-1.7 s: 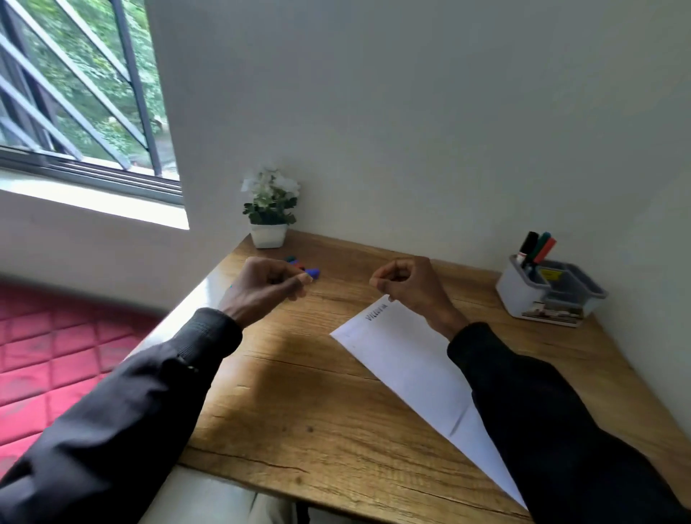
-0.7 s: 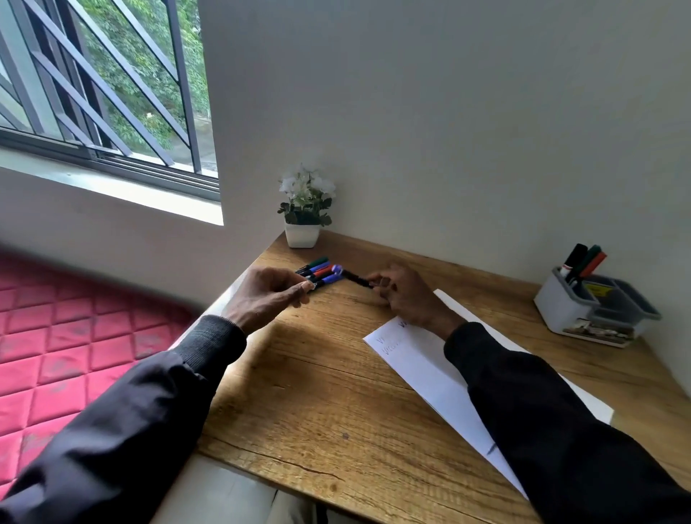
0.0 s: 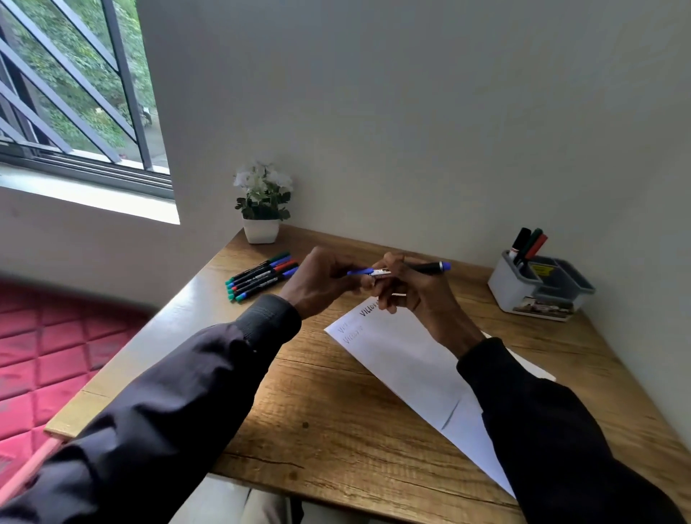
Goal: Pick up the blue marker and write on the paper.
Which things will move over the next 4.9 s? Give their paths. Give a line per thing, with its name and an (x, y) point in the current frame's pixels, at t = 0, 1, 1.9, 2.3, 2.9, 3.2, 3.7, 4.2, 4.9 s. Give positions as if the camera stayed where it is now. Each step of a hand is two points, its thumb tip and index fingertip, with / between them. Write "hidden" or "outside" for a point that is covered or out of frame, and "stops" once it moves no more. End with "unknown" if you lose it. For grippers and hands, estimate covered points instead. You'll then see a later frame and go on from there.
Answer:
thick blue marker with white label: (402, 269) (404, 303) (403, 306) (400, 304) (400, 303) (401, 303) (402, 302) (404, 303) (409, 299)
thick blue marker cap: (357, 272) (345, 292) stops
left hand: (365, 281)/(370, 273) (348, 301)/(357, 292) (350, 306)/(361, 297) stops
right hand: (385, 257)/(373, 271) (383, 307)/(380, 306) (381, 316)/(386, 321) (380, 310)/(385, 316) (381, 307)/(385, 314) (382, 307)/(386, 313) (384, 306)/(387, 312) (386, 307)/(389, 313) (389, 302)/(392, 309)

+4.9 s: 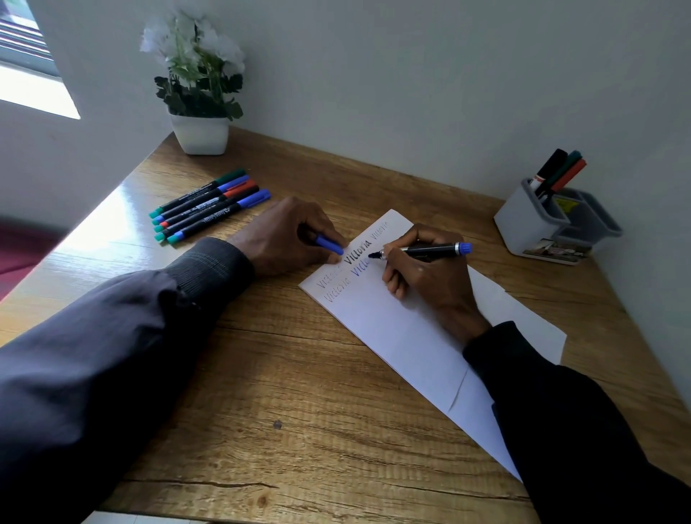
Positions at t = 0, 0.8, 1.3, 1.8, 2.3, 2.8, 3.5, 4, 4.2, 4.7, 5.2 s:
thick blue marker with white label: (421, 252) (423, 250) (422, 248) (428, 247) (438, 232) (423, 236) (442, 221) (472, 207) (438, 205) (472, 202) (553, 188)
thick blue marker cap: (329, 244) (329, 245) (329, 245) (330, 246) (333, 235) (342, 224) (375, 212) (400, 201) (379, 194) (467, 154) (594, 148)
left hand: (332, 252)/(347, 239) (333, 253)/(346, 240) (332, 253)/(346, 240) (336, 255)/(350, 240) (338, 243)/(352, 227) (342, 234)/(352, 219) (374, 223)/(383, 206) (398, 210)/(404, 191) (385, 205)/(388, 188) (438, 190)/(434, 185) (459, 196)/(452, 203)
right hand: (384, 247)/(388, 255) (389, 248)/(394, 256) (391, 243)/(392, 249) (393, 244)/(397, 249) (420, 220)/(400, 221) (395, 229)/(391, 223) (410, 210)/(406, 211) (439, 192)/(427, 200) (455, 198)/(450, 191) (449, 200)/(450, 198) (534, 183)/(538, 181)

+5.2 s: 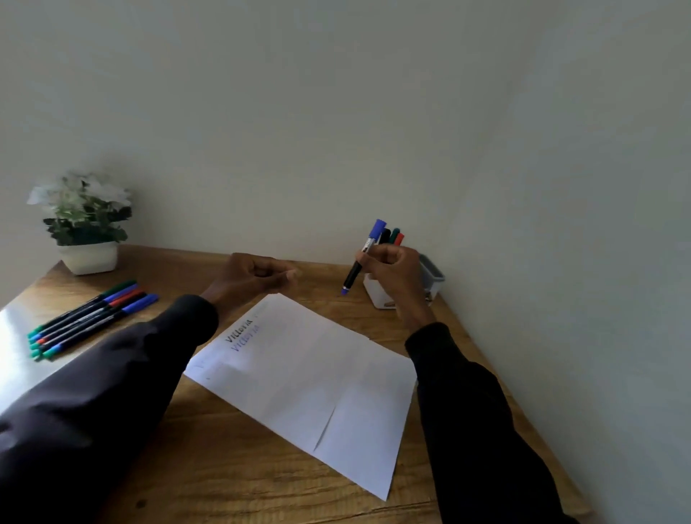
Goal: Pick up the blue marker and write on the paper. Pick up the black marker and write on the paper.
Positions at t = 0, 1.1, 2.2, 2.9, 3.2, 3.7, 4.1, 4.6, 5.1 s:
thick blue marker with white label: (363, 257) (393, 256) stops
thick blue marker cap: (377, 229) (399, 244) stops
slim blue marker with teal end: (100, 326) (100, 326) (100, 326) (123, 330) (186, 286) (255, 278) (263, 288) (300, 292) (299, 303)
slim blue marker cap: (140, 304) (140, 304) (140, 304) (183, 296) (201, 292) (230, 287) (232, 293) (227, 300) (221, 308)
left hand: (297, 273)/(296, 279) (276, 273)/(277, 276) (92, 319)/(98, 319) (52, 320)/(63, 315) (111, 304)/(120, 303) (227, 299)/(232, 286) (216, 301)/(219, 301) (222, 302)/(221, 301) (219, 311)/(224, 300)
right hand: (359, 255)/(363, 253) (394, 249)/(400, 255) (178, 311)/(171, 303) (158, 325)/(145, 316) (208, 296)/(202, 293) (239, 280)/(239, 286) (249, 279)/(229, 293) (282, 288)/(273, 296) (278, 303)/(273, 305)

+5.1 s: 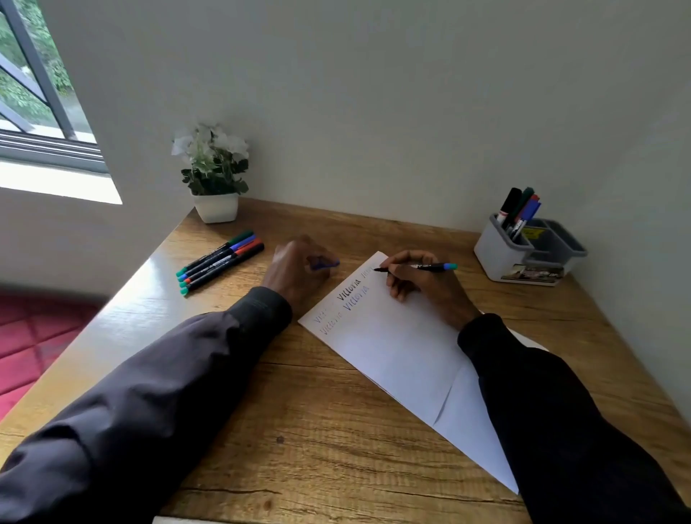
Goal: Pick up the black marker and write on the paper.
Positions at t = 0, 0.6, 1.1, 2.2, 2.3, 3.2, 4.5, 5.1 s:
left hand: (331, 268)/(335, 258) (340, 281)/(349, 271) (340, 283)/(350, 271) (339, 281)/(352, 267) stops
right hand: (389, 266)/(382, 267) (382, 274)/(384, 276) (381, 272)/(385, 276) (384, 272)/(390, 276) (387, 272)/(393, 275) (386, 270)/(390, 275) (391, 268)/(395, 272) (391, 265)/(394, 270)

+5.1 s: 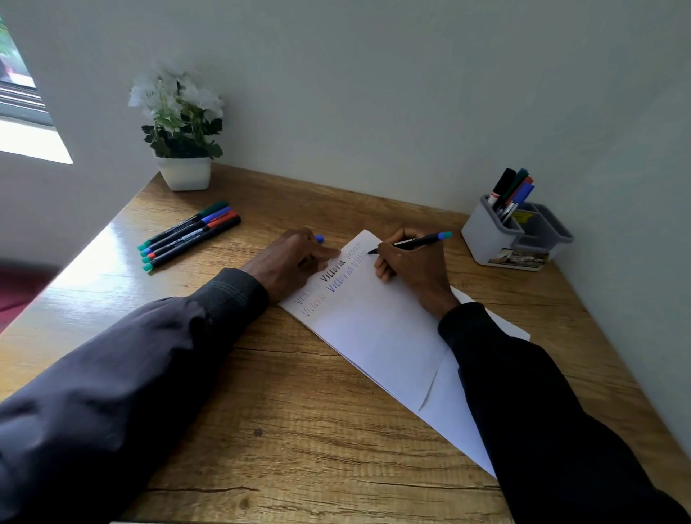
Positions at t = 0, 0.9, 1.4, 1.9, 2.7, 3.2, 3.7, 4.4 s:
slim blue marker with teal end: (410, 243) (422, 237) (422, 229) (428, 218) (427, 241) (431, 248) (429, 229) (561, 180)
slim blue marker cap: (318, 239) (318, 239) (314, 241) (310, 239) (345, 236) (373, 243) (383, 224) (585, 156)
left hand: (323, 260)/(340, 244) (321, 260)/(341, 245) (306, 236)/(303, 220) (306, 239)/(309, 232) (339, 242)/(347, 230) (363, 246)/(368, 236) (377, 226)/(377, 222) (394, 214)/(392, 207)
right hand: (379, 246)/(382, 251) (393, 236)/(392, 241) (390, 228)/(385, 222) (397, 214)/(399, 217) (409, 233)/(400, 235) (399, 241)/(396, 245) (440, 226)/(445, 221) (541, 187)/(542, 190)

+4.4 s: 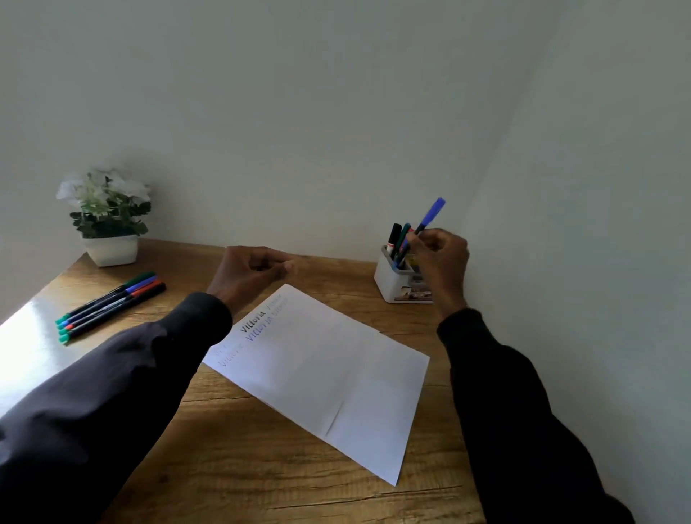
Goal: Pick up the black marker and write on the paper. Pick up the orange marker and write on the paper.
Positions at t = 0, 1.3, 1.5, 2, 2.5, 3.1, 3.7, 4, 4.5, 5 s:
slim blue marker with teal end: (420, 229) hidden hidden (405, 252) stops
slim blue marker cap: (434, 211) (413, 239) stops
slim black marker with teal end: (113, 313) (113, 313) (113, 313) (113, 313) (85, 318) (96, 325) (218, 263) (239, 263) (236, 287) (259, 323)
slim black marker cap: (150, 293) (150, 293) (150, 293) (150, 293) hidden hidden (211, 279) (237, 282) (219, 297) (226, 319)
left hand: (293, 266)/(292, 261) (255, 282)/(253, 273) (232, 286)/(230, 279) (111, 303)/(111, 295) (60, 310)/(60, 302) (75, 306)/(75, 299) (190, 289)/(197, 273) (225, 289)/(228, 286) (214, 297)/(213, 307) (217, 322)/(219, 316)
right hand: (411, 236)/(414, 238) (408, 241)/(408, 241) (353, 247)/(355, 246) (210, 291)/(214, 286) (145, 307)/(130, 297) (147, 312)/(133, 302) (224, 268)/(227, 269) (234, 266)/(242, 276) (246, 276)/(223, 293) (251, 343)/(248, 343)

